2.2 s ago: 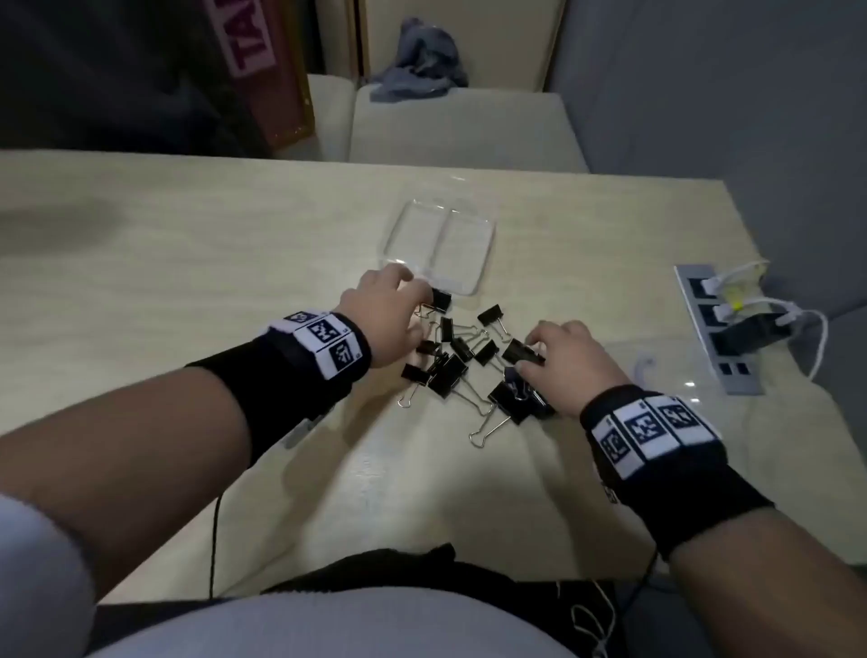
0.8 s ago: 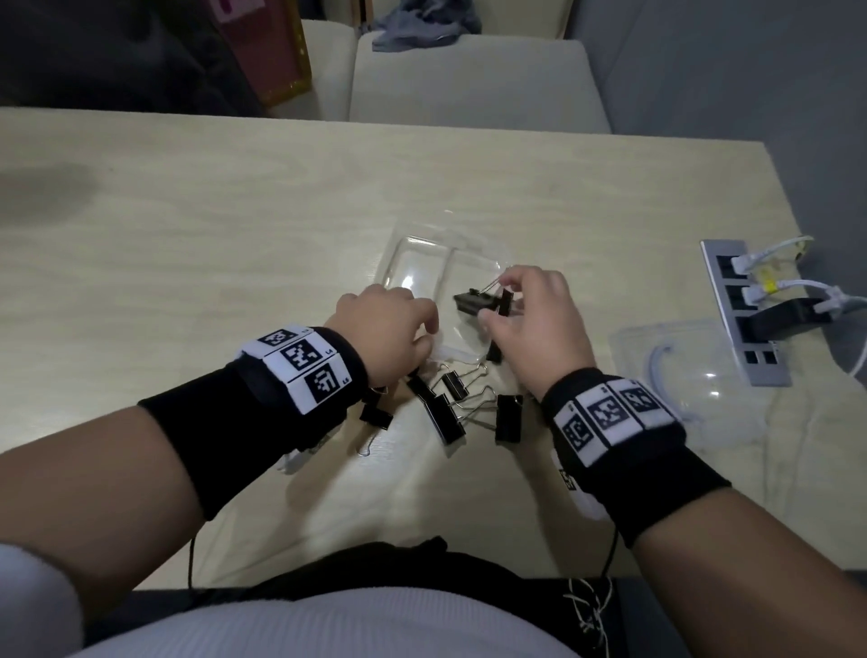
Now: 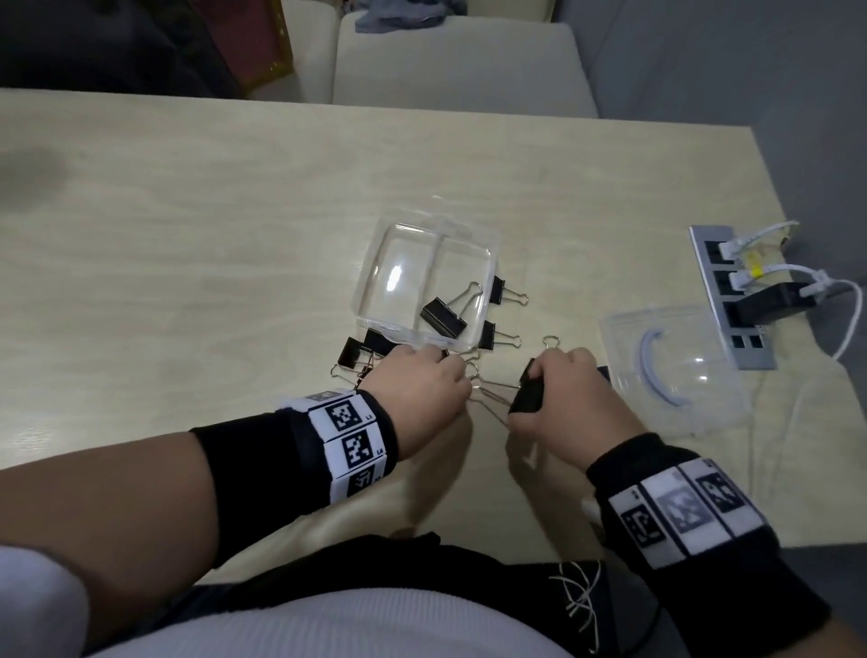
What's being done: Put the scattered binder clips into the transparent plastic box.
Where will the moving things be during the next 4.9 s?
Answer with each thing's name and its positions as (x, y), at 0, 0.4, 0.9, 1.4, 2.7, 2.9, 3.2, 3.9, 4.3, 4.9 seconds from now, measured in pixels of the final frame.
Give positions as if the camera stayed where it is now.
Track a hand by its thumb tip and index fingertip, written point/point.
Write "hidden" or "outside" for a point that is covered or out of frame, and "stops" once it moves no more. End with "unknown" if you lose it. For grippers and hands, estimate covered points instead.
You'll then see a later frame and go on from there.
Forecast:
large black binder clip: (528, 391) (539, 327) (489, 239) (460, 281) stops
large black binder clip: hidden hidden (434, 335) (448, 258) (465, 284) (470, 285) (479, 264) (467, 254) (470, 257) (487, 252)
left hand: (444, 386)/(453, 380) (452, 393)/(470, 380) (438, 337)/(450, 321) (449, 262)/(464, 248) (448, 288)/(452, 271) (448, 288)/(456, 272) (452, 287)/(455, 254) (454, 260)/(464, 239) (452, 255)/(453, 237) (443, 256)/(448, 244)
right hand: (508, 416)/(531, 376) (511, 351)/(537, 327) (458, 242)/(493, 230) (504, 278)/(502, 271) (455, 288)/(494, 281) (458, 294)/(485, 263) (465, 273)/(485, 270) (479, 276)/(497, 279) (477, 273)/(499, 273) (486, 272)/(503, 289)

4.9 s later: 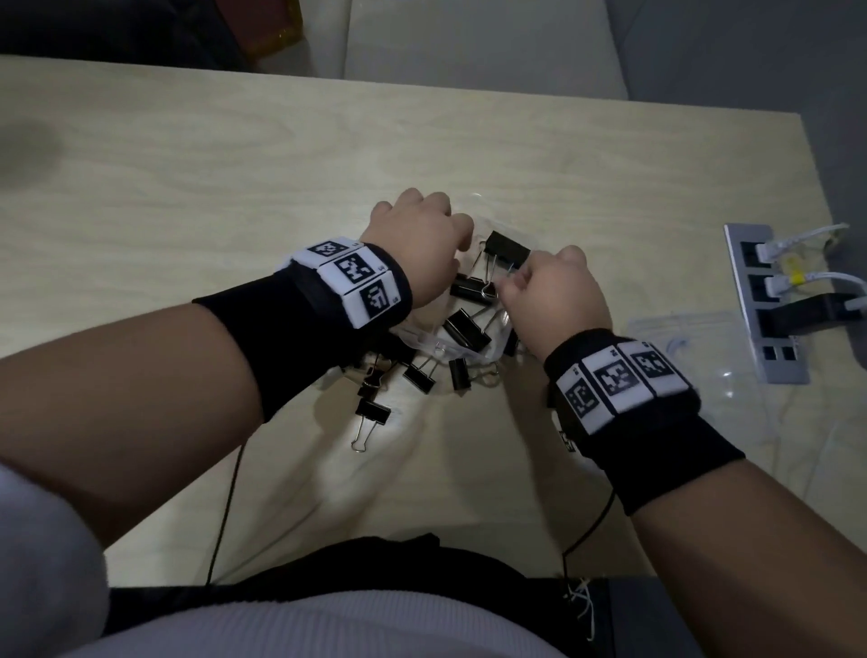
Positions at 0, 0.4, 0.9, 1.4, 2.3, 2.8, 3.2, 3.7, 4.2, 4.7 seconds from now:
large black binder clip: (396, 349) (392, 350) (396, 360) (511, 268) (516, 251) (512, 248) (520, 251) (521, 267) (512, 254) (503, 243)
left hand: (457, 253)/(463, 240) (375, 362)/(378, 330) (393, 364)/(389, 345) (486, 288)/(502, 239) (470, 300)/(475, 288) (481, 312)/(506, 290) (480, 307)/(494, 294) (472, 323)/(498, 301) (463, 308)/(473, 291) (507, 291)/(487, 265)
right hand: (502, 272)/(520, 290) (427, 394)/(427, 382) (460, 376)/(457, 368) (519, 279)/(516, 270) (533, 259)/(541, 263) (531, 246)/(524, 268) (537, 253)/(543, 269) (533, 263)/(546, 267) (520, 251)/(530, 253) (521, 234)/(510, 261)

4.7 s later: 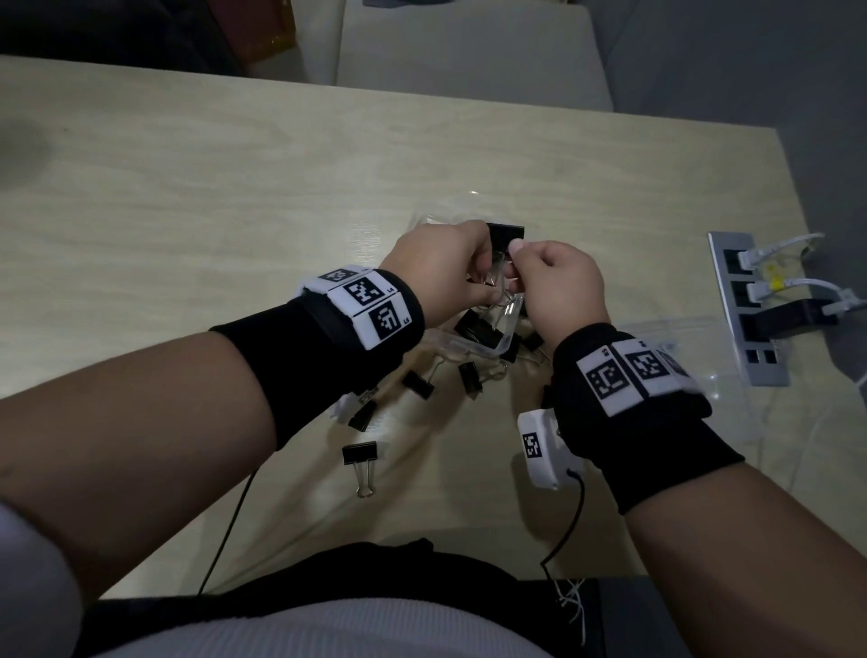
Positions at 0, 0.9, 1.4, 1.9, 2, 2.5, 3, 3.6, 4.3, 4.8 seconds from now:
large black binder clip: (499, 248) (480, 264) (500, 270) (491, 276) (498, 283) stops
large black binder clip: (562, 405) (562, 405) (562, 405) (562, 405) (562, 405) (562, 405) (562, 405) (562, 405) (562, 405) (537, 387)
small black binder clip: (359, 452) (359, 452) (359, 452) (359, 452) (359, 452) (359, 452) (359, 452) (359, 452) (359, 452) (394, 409)
small black binder clip: (470, 377) (470, 377) (470, 377) (470, 377) (470, 377) hidden hidden (471, 406) (420, 332) (420, 332)
small black binder clip: hidden hidden hidden hidden hidden hidden (361, 361) (417, 282) (422, 264) (422, 264)
left hand: (502, 295)/(482, 270) (473, 307)/(473, 307) (488, 323)/(494, 316) (470, 311)/(489, 286) (452, 305)/(464, 285) (349, 425)/(373, 354) (359, 384)/(355, 358) (422, 312)/(413, 253) (385, 417)/(389, 356) (386, 416)/(398, 389)
right hand: (516, 240)/(505, 266) (504, 277)/(491, 261) (530, 273)/(517, 259) (530, 299)/(516, 283) (534, 311)/(518, 297) (422, 420)/(397, 364) (475, 398)/(450, 385) (468, 407)/(462, 402) (550, 331)/(559, 309) (538, 394)/(548, 384)

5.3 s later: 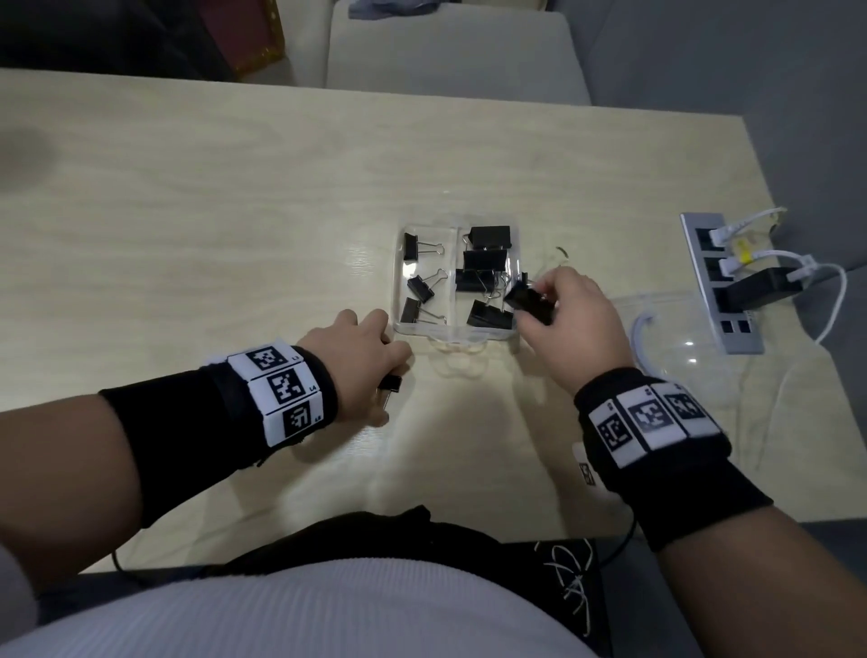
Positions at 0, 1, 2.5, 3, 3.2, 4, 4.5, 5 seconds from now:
large black binder clip: (530, 301) (490, 301) stops
small black binder clip: (390, 383) (392, 379) (424, 272) (423, 265) stops
small black binder clip: (516, 285) (516, 285) (516, 285) (516, 285) (516, 285) (533, 283) (542, 300) hidden
small black binder clip: hidden hidden (538, 321) (521, 347) stops
small black binder clip: hidden hidden hidden (549, 350) (565, 334) hidden hidden hidden
left hand: (388, 421)/(397, 370) (382, 435)/(394, 365) (416, 309)/(423, 235) (423, 319)/(409, 219) (422, 320)/(399, 220) (434, 336)/(406, 234) (422, 329)/(389, 232) (435, 330)/(392, 235)
right hand: (523, 310)/(534, 290) (562, 297)/(548, 281) (561, 349)/(558, 335) (555, 365)/(541, 354) (558, 346)/(550, 336) (558, 301)/(541, 261) (549, 302)/(540, 293) (543, 284)/(542, 267)

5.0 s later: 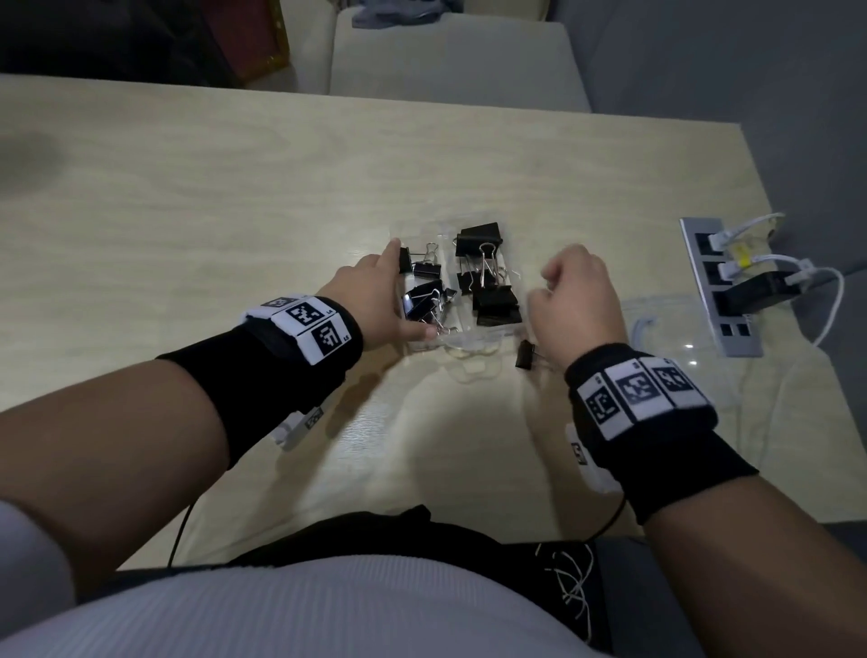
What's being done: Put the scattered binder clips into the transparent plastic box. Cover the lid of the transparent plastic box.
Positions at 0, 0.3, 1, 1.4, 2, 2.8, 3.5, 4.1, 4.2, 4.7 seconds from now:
transparent plastic box: (459, 285) (459, 282) (467, 307) (477, 310) stops
transparent lid with handle: (676, 353) (676, 353) (676, 353) (664, 352) (646, 349) (634, 293) (503, 278) (497, 307) (483, 304) (479, 290)
small black binder clip: (524, 354) (521, 349) (488, 334) (469, 326) hidden hidden hidden hidden hidden hidden
left hand: (438, 332)/(396, 238) (438, 335)/(395, 246) (417, 294)/(416, 264) (433, 352)/(436, 317) (436, 360)/(465, 330) (442, 361)/(488, 300) (425, 255)/(419, 246) (426, 263)/(428, 250) (420, 255)/(422, 249) (426, 239)/(410, 243)
right hand: (545, 286)/(544, 270) (516, 358)/(521, 331) (473, 311)/(479, 284) (620, 317)/(641, 302) (583, 366)/(635, 358) (574, 319)/(619, 309) (460, 324)/(483, 286) (445, 316)/(466, 293) (467, 311)/(482, 286) (519, 293)/(528, 260)

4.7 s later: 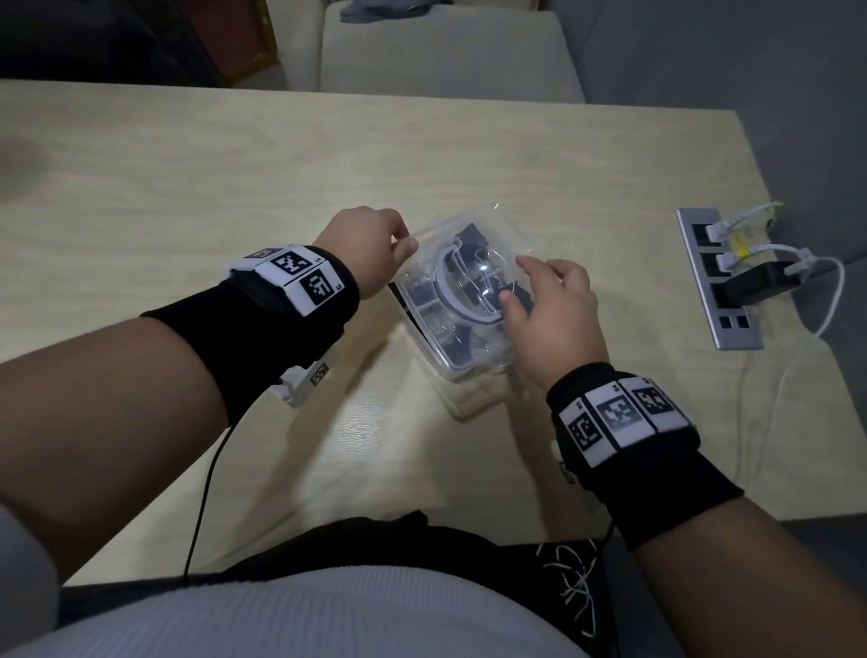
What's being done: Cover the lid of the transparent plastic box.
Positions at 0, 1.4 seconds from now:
transparent lid with handle: (467, 290) (469, 308)
left hand: (416, 238)/(400, 242) (418, 275)/(383, 288)
right hand: (512, 290)/(521, 257) (521, 329)/(529, 366)

